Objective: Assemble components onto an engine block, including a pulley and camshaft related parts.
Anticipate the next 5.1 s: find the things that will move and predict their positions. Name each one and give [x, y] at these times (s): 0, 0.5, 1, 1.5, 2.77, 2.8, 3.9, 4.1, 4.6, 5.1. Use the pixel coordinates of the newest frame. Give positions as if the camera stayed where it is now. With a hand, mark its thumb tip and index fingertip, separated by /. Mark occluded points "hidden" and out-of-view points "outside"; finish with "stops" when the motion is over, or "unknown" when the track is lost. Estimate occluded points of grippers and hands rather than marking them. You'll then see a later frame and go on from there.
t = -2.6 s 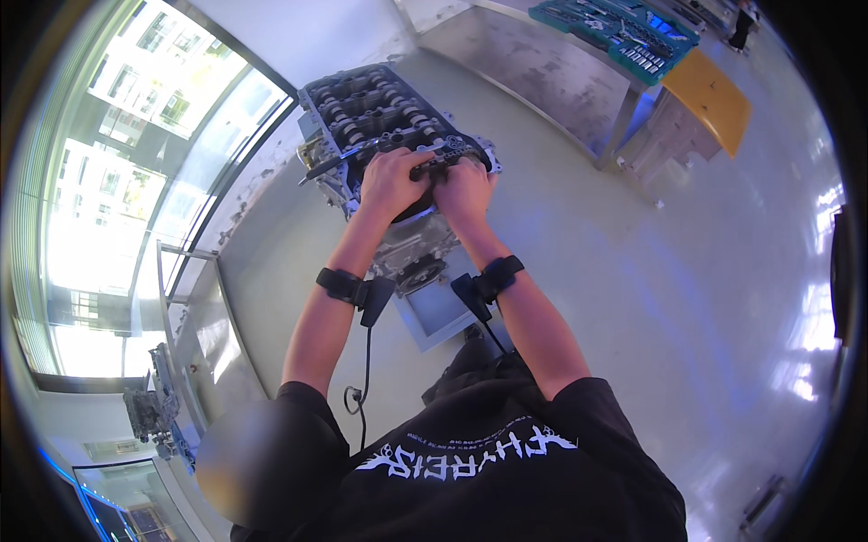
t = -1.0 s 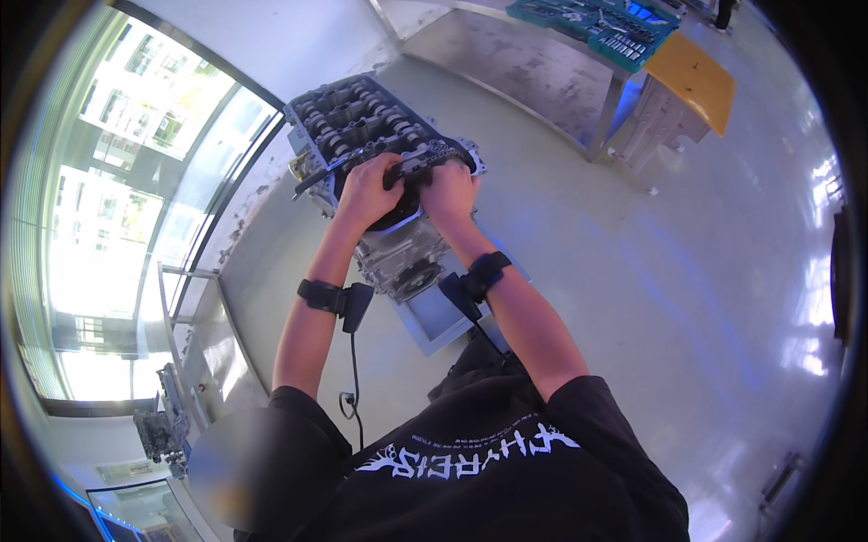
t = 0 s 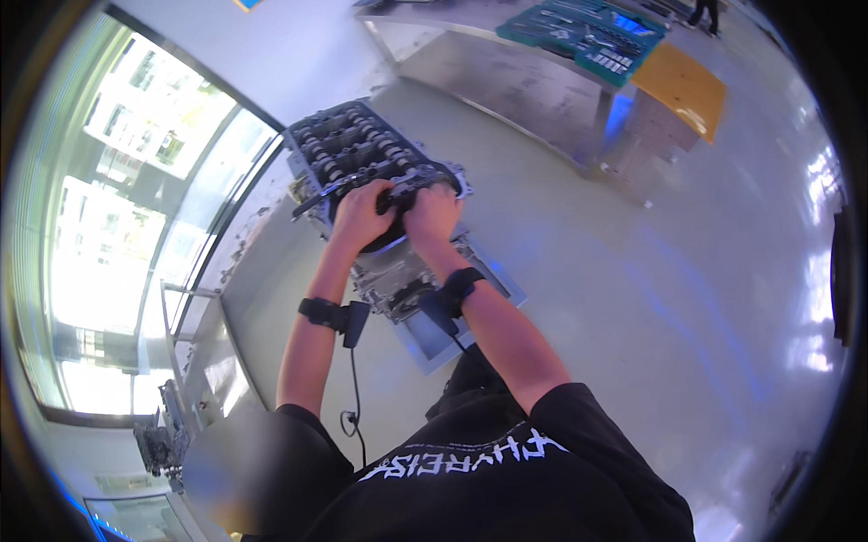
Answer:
small dark metal bolt: hidden [673, 64] [673, 64] hidden hidden hidden [466, 338] [444, 328] hidden hidden
left hand: [384, 205]/[380, 181] [379, 214]/[373, 187] [376, 231]/[369, 209] [377, 237]/[358, 211] [371, 229]/[360, 218] [373, 227]/[362, 218] [388, 187]/[379, 173] [382, 183]/[372, 175] [392, 186]/[380, 175] [393, 187]/[381, 177]
right hand: [405, 204]/[410, 199] [438, 201]/[431, 189] [687, 206]/[688, 207] [668, 124]/[669, 118] [637, 187]/[633, 183] [634, 195]/[630, 191] [473, 317]/[468, 310] [448, 305]/[445, 296] [397, 210]/[401, 197] [405, 203]/[407, 193]

